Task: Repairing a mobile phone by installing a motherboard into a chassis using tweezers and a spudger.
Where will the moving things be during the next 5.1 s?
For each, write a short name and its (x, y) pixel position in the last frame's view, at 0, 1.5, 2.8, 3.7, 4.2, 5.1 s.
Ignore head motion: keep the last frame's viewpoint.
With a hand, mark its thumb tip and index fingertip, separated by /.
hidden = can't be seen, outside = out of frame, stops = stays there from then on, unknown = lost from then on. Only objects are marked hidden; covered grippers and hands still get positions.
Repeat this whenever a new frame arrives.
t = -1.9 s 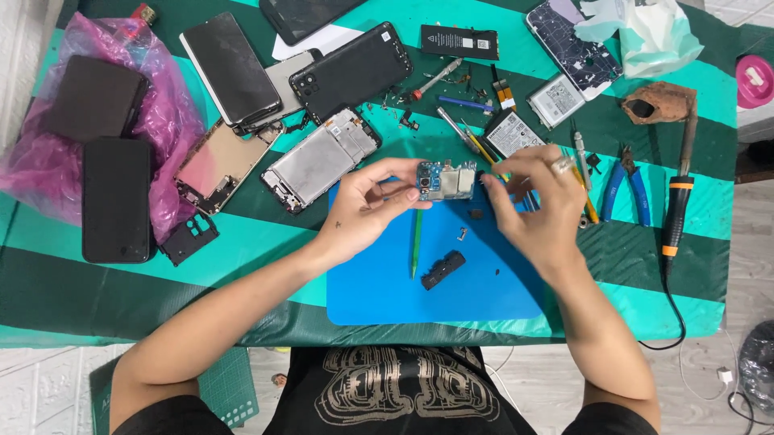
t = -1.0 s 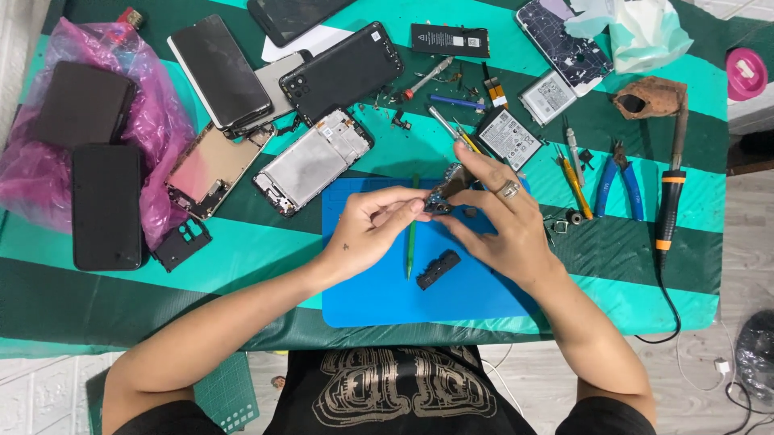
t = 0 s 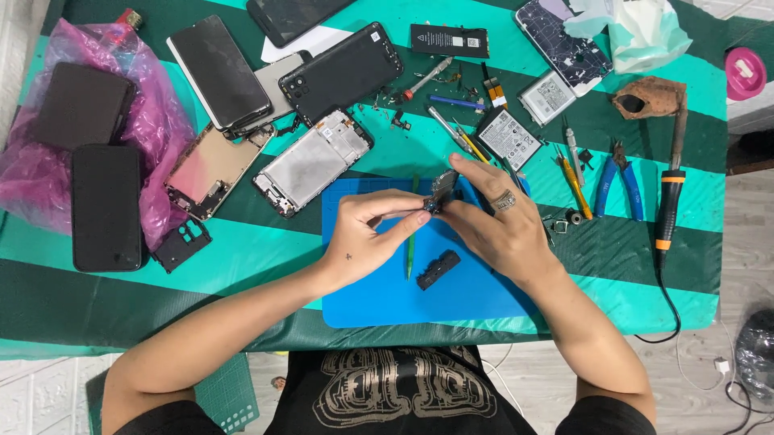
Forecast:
blue phone motherboard: (441, 191) (386, 120) (407, 141) (436, 177) (437, 192) (434, 185)
left hand: (420, 212)/(430, 199) (375, 147)/(375, 133) (391, 167)/(395, 155) (409, 182)/(418, 164) (418, 200)/(424, 182) (417, 208)/(421, 180)
right hand: (439, 202)/(447, 208) (441, 195)/(441, 194) (421, 192)/(416, 191) (443, 185)/(444, 178) (461, 191)/(451, 196) (437, 196)/(446, 188)

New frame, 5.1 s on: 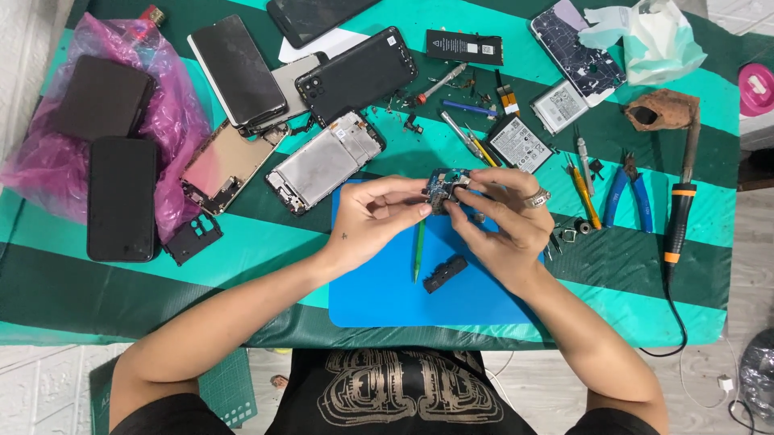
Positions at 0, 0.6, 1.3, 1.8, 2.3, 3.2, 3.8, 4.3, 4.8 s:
blue phone motherboard: (446, 188) (446, 185) (444, 199) (433, 196) (439, 201) (430, 201) (396, 155) stops
left hand: (428, 212)/(433, 183) (420, 200)/(444, 201) (437, 217)/(446, 196) (430, 207)/(436, 193) (425, 209)/(445, 191) (424, 209)/(440, 188) (403, 166)/(409, 154) stops
right hand: (449, 200)/(459, 192) (433, 221)/(462, 182) (450, 227)/(464, 171) (439, 202)/(442, 205) (441, 200)/(442, 206) (440, 201)/(441, 204) (441, 195)/(438, 196) (416, 197)/(417, 204) (411, 199)/(409, 203)

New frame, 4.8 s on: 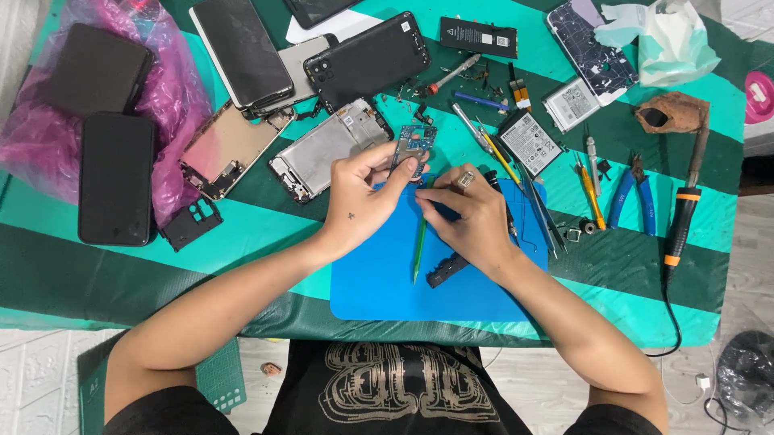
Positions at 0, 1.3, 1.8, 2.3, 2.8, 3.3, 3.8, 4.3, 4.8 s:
blue phone motherboard: (414, 150) (427, 162) (441, 184) (450, 191) (459, 187) (464, 193) (465, 195) (464, 193) (424, 135)
left hand: (419, 159)/(427, 143) (429, 170)/(438, 161) (438, 192)/(447, 185) (457, 217)/(452, 186) (438, 205)/(450, 183) (458, 220)/(460, 202) (460, 222)/(461, 206) (455, 221)/(457, 191) (417, 160)/(424, 130)
right hand: (422, 193)/(419, 196) (439, 197)/(435, 192) (457, 192)/(463, 168) (449, 207)/(461, 187) (454, 201)/(463, 192) (449, 213)/(462, 202) (450, 213)/(462, 210) (457, 205)/(468, 210) (432, 194)/(438, 196)

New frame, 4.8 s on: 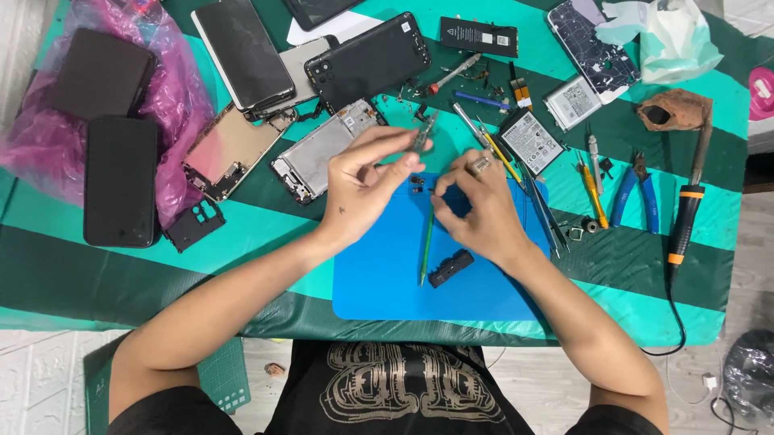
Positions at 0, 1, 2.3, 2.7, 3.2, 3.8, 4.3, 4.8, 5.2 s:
blue phone motherboard: (423, 134) (432, 142) (437, 157) (453, 189) (467, 180) (473, 182) (465, 198) (470, 188) (466, 180)
green plastic spudger: (428, 238) (429, 255) stops
left hand: (417, 159)/(423, 129) (423, 166)/(427, 140) (417, 167)/(423, 141) (437, 203)/(441, 166) (442, 208)/(441, 155) (440, 191)/(445, 170) (433, 184)/(438, 154) (436, 204)/(443, 169) (436, 196)/(442, 161)
right hand: (433, 193)/(439, 195) (419, 219)/(427, 236) (447, 188)/(441, 187) (476, 198)/(461, 188) (476, 190)/(474, 185) (484, 197)/(482, 192) (476, 194)/(464, 195) (490, 177)/(511, 141) (471, 202)/(492, 145)

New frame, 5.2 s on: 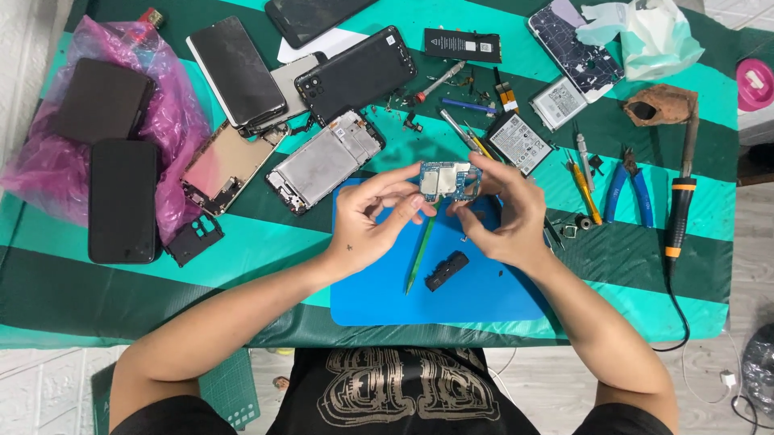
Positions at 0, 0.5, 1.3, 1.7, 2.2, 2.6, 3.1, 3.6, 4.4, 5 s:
blue phone motherboard: (450, 182) (404, 238) (382, 246) stops
silver phone chassis with black rim: (325, 161) (325, 161) (323, 167) (332, 166) (398, 133) (417, 146) (415, 155) (431, 165) (475, 182) (498, 187)
left hand: (422, 200)/(426, 166) (341, 135)/(359, 100) (344, 147)/(311, 135) (339, 158)/(319, 135) (409, 193)/(382, 110) (423, 234)/(383, 141) (423, 236)/(382, 157) (425, 226)/(387, 187) (434, 244)/(445, 229) (418, 255)/(431, 252)
right hand: (459, 205)/(474, 148) (414, 264)/(414, 222) (410, 249)/(412, 214) (426, 223)/(422, 208) (425, 227)/(435, 185) (442, 234)/(452, 217) (441, 234)/(452, 221) (441, 228)/(448, 216) (437, 216)/(437, 215) (448, 272)/(429, 213)

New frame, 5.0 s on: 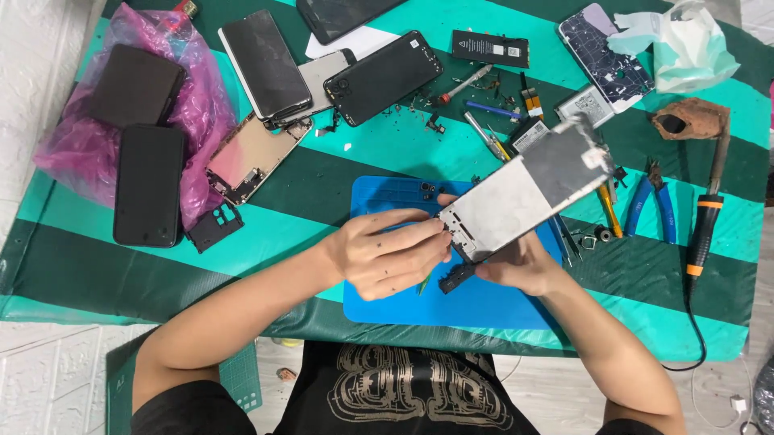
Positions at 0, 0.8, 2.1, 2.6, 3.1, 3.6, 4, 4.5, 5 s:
silver phone chassis with black rim: (525, 191) (523, 207) (469, 167) (453, 140) (464, 168) (477, 176) (438, 110) (420, 111) (438, 120)
thin yellow-handled tool: (501, 149) (501, 149) (501, 149) (501, 149) (501, 149) (501, 149) (501, 149) (501, 149) (543, 159)
left hand: (440, 254)/(452, 252) (430, 194)/(446, 195) (445, 223)/(426, 221) (450, 229)/(434, 196) (442, 234)/(415, 226) (450, 222)/(437, 219) (429, 188)/(422, 159) (430, 187)/(414, 163) (431, 193)/(421, 167)
right hand: (466, 273)/(451, 213) (459, 250)/(457, 204) (467, 225)/(467, 231) (469, 233)/(469, 236) (470, 232)/(467, 237) (465, 223)/(462, 228) (564, 164)/(575, 168) (522, 190)/(522, 177) (544, 192)/(543, 179)

